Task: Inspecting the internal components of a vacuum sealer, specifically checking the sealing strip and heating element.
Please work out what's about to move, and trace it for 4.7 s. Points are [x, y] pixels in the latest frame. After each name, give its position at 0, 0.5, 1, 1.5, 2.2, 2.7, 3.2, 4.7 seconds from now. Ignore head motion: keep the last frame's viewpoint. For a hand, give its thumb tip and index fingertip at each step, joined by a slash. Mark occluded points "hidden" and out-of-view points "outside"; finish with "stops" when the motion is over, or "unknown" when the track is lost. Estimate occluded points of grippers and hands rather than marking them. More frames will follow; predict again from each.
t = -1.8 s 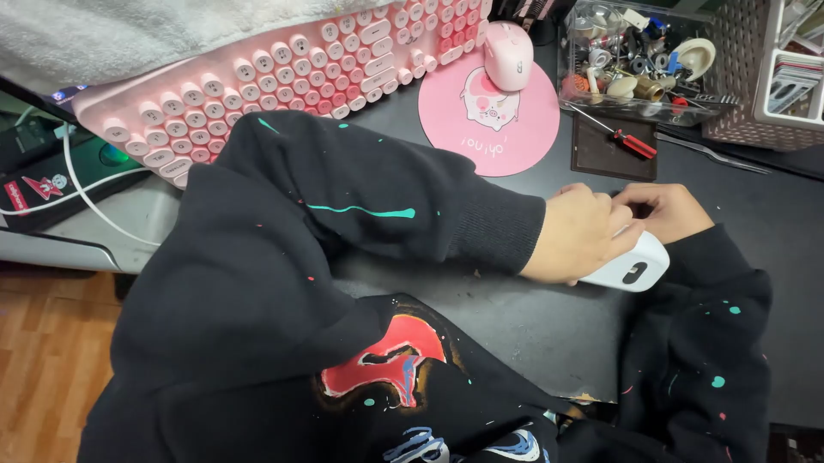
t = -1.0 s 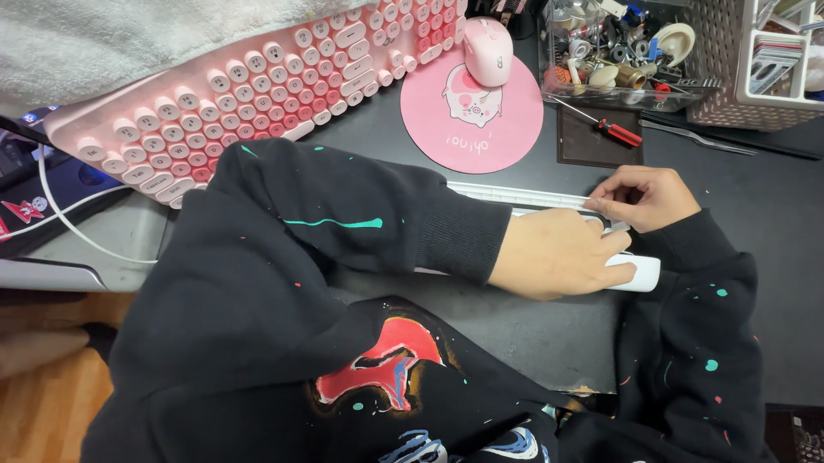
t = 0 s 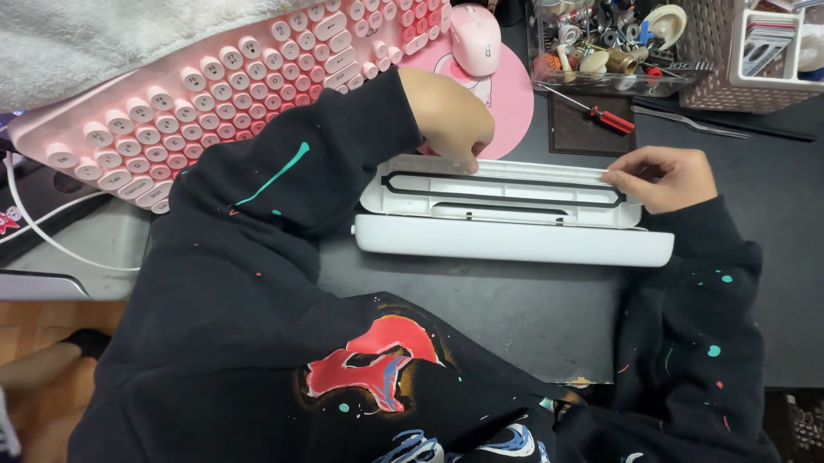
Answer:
white vacuum sealer: [509, 215] [519, 197] [520, 196] [520, 196] [522, 203] [517, 207] stops
black rubber sealing strip: [724, 121] [724, 121] [724, 121] [721, 121] [739, 88] [654, 94] [486, 150] [466, 148]
left hand: [474, 168]/[450, 160] [450, 150]/[442, 143] [449, 148]/[440, 139] [448, 148]/[438, 139] [459, 146]/[447, 136] [459, 150]/[438, 147] [448, 123]/[433, 138] [421, 139]/[449, 140]
right hand: [605, 173]/[609, 173] [623, 153]/[629, 152] [690, 127]/[689, 104] [685, 120]/[666, 97] [757, 107]/[736, 75] [745, 93]/[695, 60] [469, 154]/[465, 141] [477, 158]/[466, 135]

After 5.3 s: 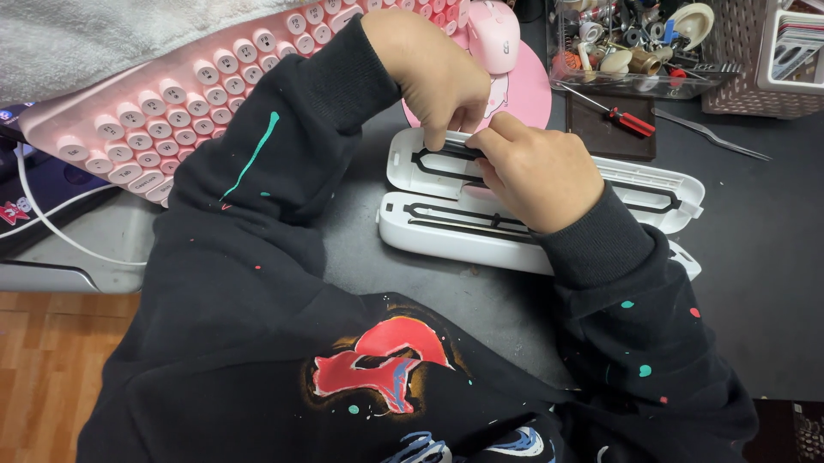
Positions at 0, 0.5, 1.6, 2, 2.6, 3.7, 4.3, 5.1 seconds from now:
white vacuum sealer: [532, 219] [533, 216] [536, 216] [545, 214] stops
black rubber sealing strip: [483, 150] [484, 145] [485, 142] [493, 138] [503, 141] [505, 147] [502, 146] [504, 154]
left hand: [429, 138]/[431, 124] [428, 120]/[442, 129] [430, 113]/[460, 133] [432, 110]/[457, 126] [451, 125]/[445, 120] [469, 137]/[448, 131] [481, 148]/[478, 140] [480, 154]/[452, 134]
right hand: [487, 157]/[481, 136] [492, 157]/[478, 126] [495, 161]/[490, 137] [501, 157]/[500, 133] [507, 153]/[519, 138] [507, 145]/[518, 142] stops

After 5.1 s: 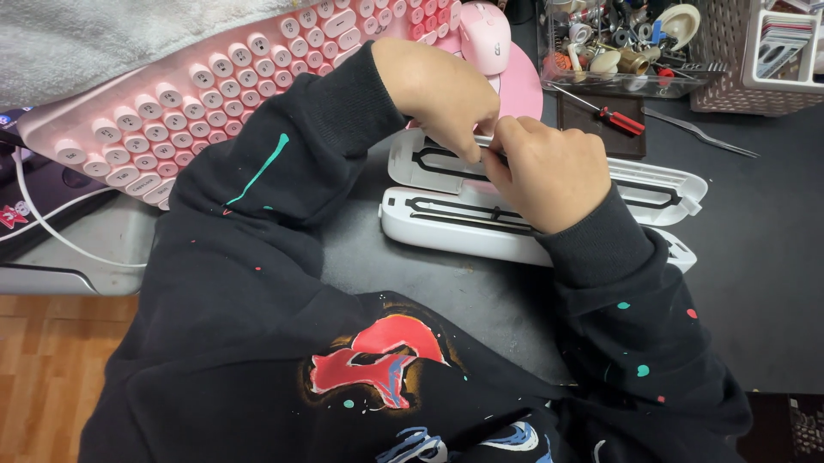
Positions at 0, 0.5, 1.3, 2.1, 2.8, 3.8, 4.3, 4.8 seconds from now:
left hand: [471, 153]/[444, 134] [482, 157]/[446, 140] [453, 158]/[441, 135] [430, 134]/[434, 130] [456, 145]/[439, 136] stops
right hand: [495, 147]/[508, 142] [488, 144]/[522, 153] stops

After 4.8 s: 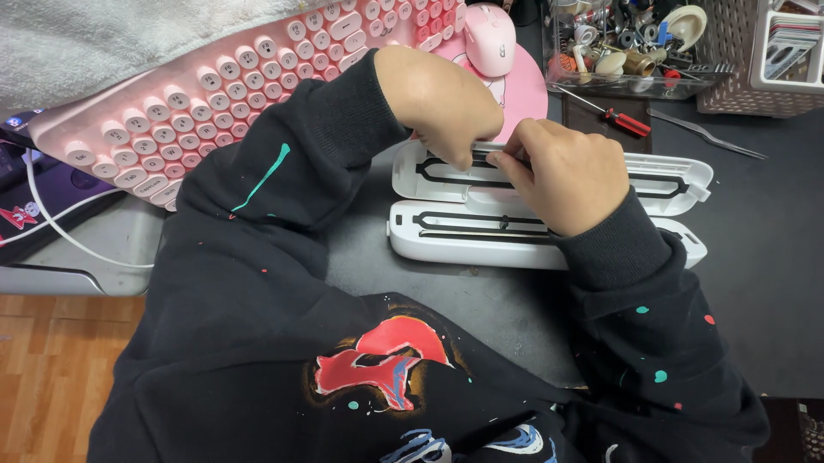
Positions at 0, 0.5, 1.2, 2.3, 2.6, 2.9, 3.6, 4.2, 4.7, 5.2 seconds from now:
black rubber sealing strip: [514, 158] [515, 158] [522, 165] [530, 165] [530, 165] [535, 173] [533, 177] [536, 175] stops
left hand: [458, 150]/[436, 141] [477, 156]/[445, 142] [486, 163]/[462, 158] [492, 161]/[455, 151] [485, 156]/[452, 148] [491, 167]/[459, 154] [497, 178]/[459, 168] [498, 176]/[452, 165] [486, 168]/[453, 162] [487, 177]/[444, 169]
right hand: [499, 154]/[530, 158] [499, 155]/[531, 158] [508, 160]/[525, 161] [508, 162]/[542, 167] [515, 164]/[544, 167] [529, 172]/[539, 169] [528, 173]/[538, 176] [521, 173]/[543, 175] [527, 172]/[537, 173] [526, 169]/[546, 174]

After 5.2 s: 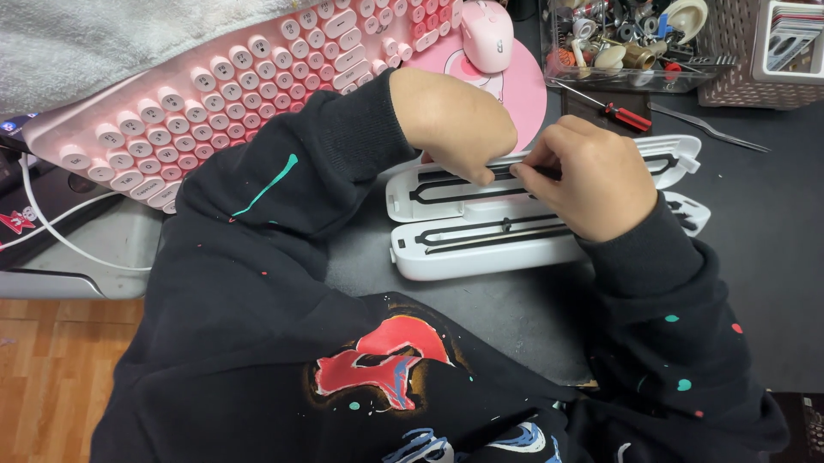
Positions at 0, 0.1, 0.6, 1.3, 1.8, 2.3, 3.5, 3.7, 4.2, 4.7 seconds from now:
white vacuum sealer: [546, 208] [546, 206] [547, 203] [546, 199] [551, 198] [542, 196] [546, 179] stops
black rubber sealing strip: [538, 168] [539, 167] [542, 167] [549, 159] [553, 158] [546, 160] [566, 137] [565, 137] [558, 136] [557, 137]
left hand: [486, 175]/[442, 167] [485, 173]/[444, 164] [495, 175]/[456, 159] [510, 159]/[503, 142] [531, 158]/[519, 146] [516, 155]/[505, 149] [529, 131]/[521, 123] [528, 132]/[519, 123] [440, 126]/[458, 111] [422, 131]/[433, 111]
right hand: [526, 166]/[545, 171] [524, 164]/[545, 168] [523, 157]/[543, 162] [538, 152]/[555, 150] [551, 151]/[556, 148] [549, 156]/[556, 151] [594, 144]/[604, 139] stops

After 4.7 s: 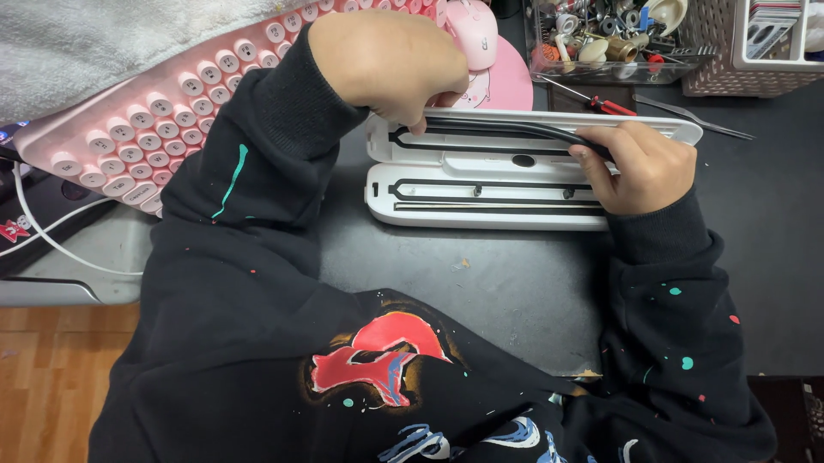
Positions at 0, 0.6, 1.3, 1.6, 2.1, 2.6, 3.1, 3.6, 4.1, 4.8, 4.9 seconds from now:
black rubber sealing strip: [541, 130] [540, 128] [528, 150] [528, 155] [527, 156] [529, 156] [532, 154] [555, 157] [558, 146] stops
left hand: [407, 128]/[418, 108] [462, 118]/[433, 114] [465, 135]/[440, 132] [497, 157]/[489, 142] [514, 162]/[486, 152] [517, 162]/[507, 147] [524, 163]/[507, 145] [542, 158]/[531, 146] [543, 152]/[524, 143] [554, 156]/[531, 142] [556, 158]/[531, 142]
right hand: [580, 137]/[585, 134] [582, 136]/[584, 133] [552, 153]/[555, 148] [558, 154]/[545, 146] [540, 156]/[546, 153] [539, 152]/[544, 153] [534, 147]/[548, 151] [551, 145]/[558, 148] [552, 137]/[578, 148] [567, 144]/[580, 148] [567, 143]/[577, 150]

